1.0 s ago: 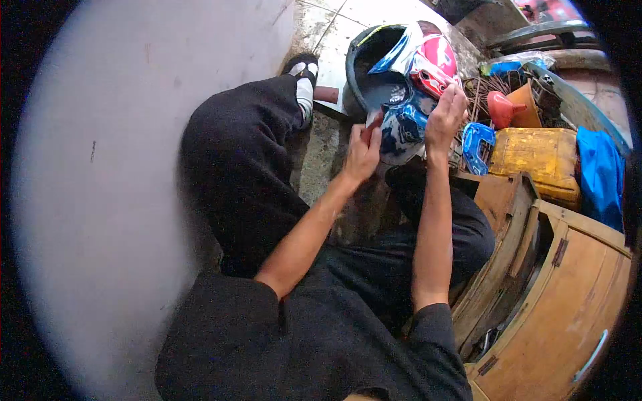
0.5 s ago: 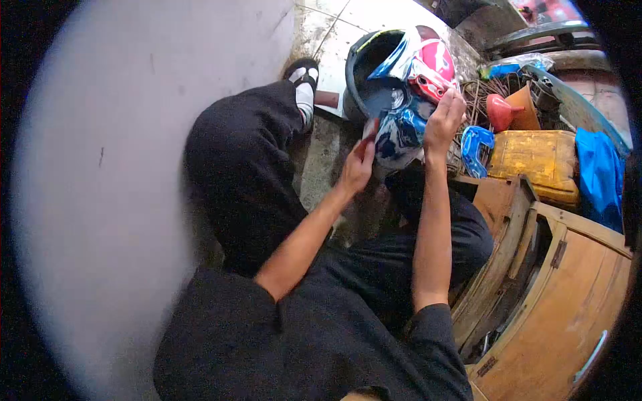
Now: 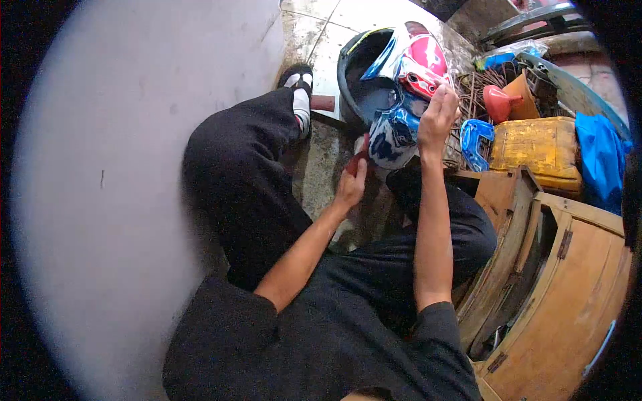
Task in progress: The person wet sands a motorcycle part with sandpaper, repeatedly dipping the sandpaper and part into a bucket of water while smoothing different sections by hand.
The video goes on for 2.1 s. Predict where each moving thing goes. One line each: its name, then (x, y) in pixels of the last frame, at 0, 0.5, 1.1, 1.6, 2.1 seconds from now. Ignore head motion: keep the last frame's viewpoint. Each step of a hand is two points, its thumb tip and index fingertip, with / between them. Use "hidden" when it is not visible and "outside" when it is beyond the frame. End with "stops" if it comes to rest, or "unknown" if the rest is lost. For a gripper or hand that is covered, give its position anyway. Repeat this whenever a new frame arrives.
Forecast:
reddish-brown sandpaper: (357, 158) (364, 132) (357, 150) (357, 146) (365, 152)
left hand: (365, 158)/(367, 137) (367, 142)/(370, 127) (361, 150)/(363, 132) (361, 151)/(363, 130) (371, 155)/(368, 134)

